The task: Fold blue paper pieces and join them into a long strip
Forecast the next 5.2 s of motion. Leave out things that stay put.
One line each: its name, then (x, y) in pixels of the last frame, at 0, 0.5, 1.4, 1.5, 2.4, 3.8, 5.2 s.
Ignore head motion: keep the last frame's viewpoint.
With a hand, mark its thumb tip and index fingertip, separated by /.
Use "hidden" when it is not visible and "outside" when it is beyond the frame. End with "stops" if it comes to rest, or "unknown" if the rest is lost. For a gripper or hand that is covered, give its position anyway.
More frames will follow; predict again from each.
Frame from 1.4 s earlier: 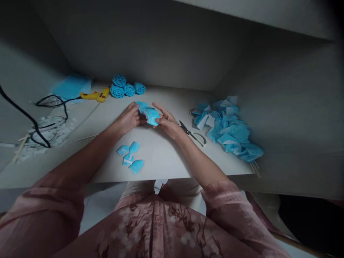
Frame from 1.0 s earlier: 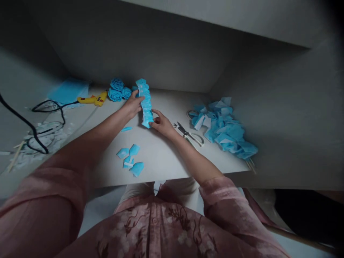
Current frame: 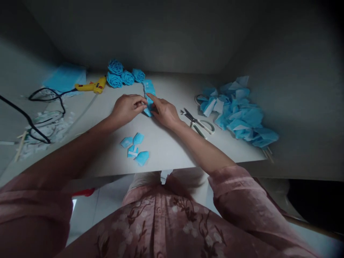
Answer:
folded blue paper petal: (138, 138) (138, 138) (138, 138) (138, 138) (138, 138) (138, 138) (148, 108)
left hand: (144, 107)/(147, 106) (143, 112)/(145, 114) (145, 111)/(145, 112) (145, 110)/(146, 112) (144, 113)/(145, 114) (137, 110)/(139, 112) (140, 104)/(144, 111)
right hand: (156, 110)/(146, 95) (155, 111)/(145, 97) (157, 116)/(151, 96) (156, 117)/(151, 96) (159, 113)/(152, 101) (168, 104)/(160, 95) (149, 108)/(148, 100)

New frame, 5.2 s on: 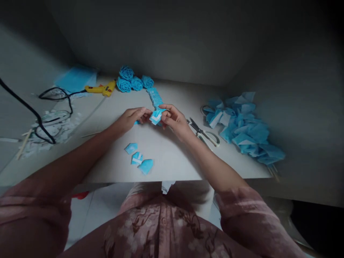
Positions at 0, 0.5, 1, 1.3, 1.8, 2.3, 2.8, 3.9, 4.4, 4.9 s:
folded blue paper petal: (157, 116) (155, 124) (157, 122) (156, 117) (156, 117) (159, 111) (158, 114) (157, 116) (158, 114) (154, 117)
left hand: (149, 111)/(151, 118) (154, 129)/(147, 129) (154, 123)/(149, 125) (152, 119)/(149, 120) (154, 119)/(148, 121) (147, 112)/(144, 112) (153, 121)/(153, 121) (154, 122)/(152, 124) (151, 120)/(151, 122) (154, 121)/(148, 123)
right hand: (159, 116)/(157, 108) (158, 120)/(154, 109) (154, 120)/(152, 108) (162, 111)/(156, 104) (156, 120)/(155, 107) (159, 114)/(159, 105) (153, 118)/(155, 106) (153, 121)/(152, 108) (154, 118)/(155, 105) (157, 117)/(153, 107)

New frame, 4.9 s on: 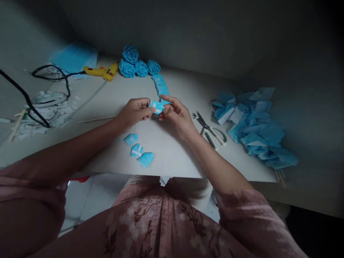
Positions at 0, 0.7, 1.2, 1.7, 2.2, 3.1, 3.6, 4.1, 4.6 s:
folded blue paper petal: (157, 107) (156, 108) (162, 102) (161, 106) (161, 106) (162, 104) (169, 96) (167, 98) (169, 102)
left hand: (158, 112)/(150, 113) (154, 113)/(149, 114) (153, 105)/(150, 108) (156, 112)/(155, 113) (157, 113)/(155, 113) (156, 110)/(152, 112) (81, 84)/(78, 90) (153, 94)/(151, 91) (166, 98)/(165, 101)
right hand: (161, 107)/(158, 96) (160, 110)/(155, 102) (162, 107)/(162, 95) (157, 110)/(157, 99) (156, 111)/(156, 99) (159, 109)/(159, 96) (171, 98)/(170, 95) (168, 101)/(168, 96) (173, 99)/(174, 104)

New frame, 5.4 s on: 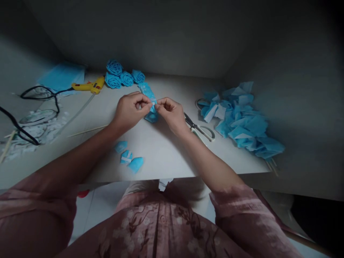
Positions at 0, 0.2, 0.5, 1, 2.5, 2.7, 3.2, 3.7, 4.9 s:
right hand: (151, 104)/(156, 107) (149, 105)/(155, 108) (148, 104)/(152, 107) (151, 106)/(149, 108) (149, 106)/(149, 109) (150, 106)/(150, 108) (150, 108)/(148, 109) (150, 107)/(149, 108) (151, 105)/(150, 106)

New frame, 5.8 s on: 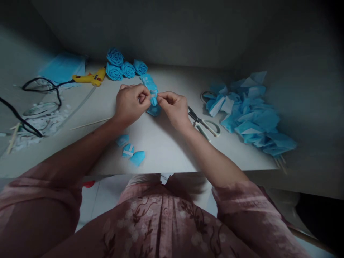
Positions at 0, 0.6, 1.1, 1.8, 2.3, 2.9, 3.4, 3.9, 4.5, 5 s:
left hand: (150, 97)/(150, 101) (152, 97)/(152, 103) (147, 99)/(149, 102) (152, 96)/(153, 101) (150, 97)/(149, 102) (153, 95)/(151, 98) (152, 96)/(151, 101) (151, 97)/(149, 101) (146, 79)/(144, 92) (150, 98)/(146, 100)
right hand: (154, 97)/(152, 98) (153, 98)/(151, 99) (153, 99)/(149, 99) (153, 97)/(151, 99) (152, 99)/(150, 101) (153, 95)/(151, 98) (152, 97)/(150, 98) (151, 97)/(149, 98) (154, 91)/(154, 96) (154, 92)/(154, 84)

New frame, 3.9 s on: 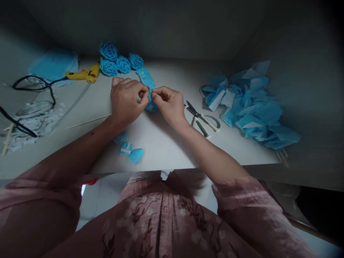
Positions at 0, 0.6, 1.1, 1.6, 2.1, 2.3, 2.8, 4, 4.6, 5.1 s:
left hand: (147, 93)/(146, 97) (141, 73)/(140, 88) (147, 93)/(142, 96) (148, 90)/(145, 97) (148, 87)/(141, 91) (149, 88)/(142, 91) (148, 93)/(146, 95) (151, 89)/(143, 95) (148, 98)/(144, 100) (148, 94)/(147, 94)
right hand: (147, 93)/(146, 94) (150, 86)/(150, 91) (150, 87)/(150, 79) (153, 91)/(151, 80) (157, 85)/(157, 78) (153, 91)/(151, 94) (149, 93)/(148, 96) (150, 90)/(150, 96) (151, 89)/(149, 84) (151, 95)/(149, 83)

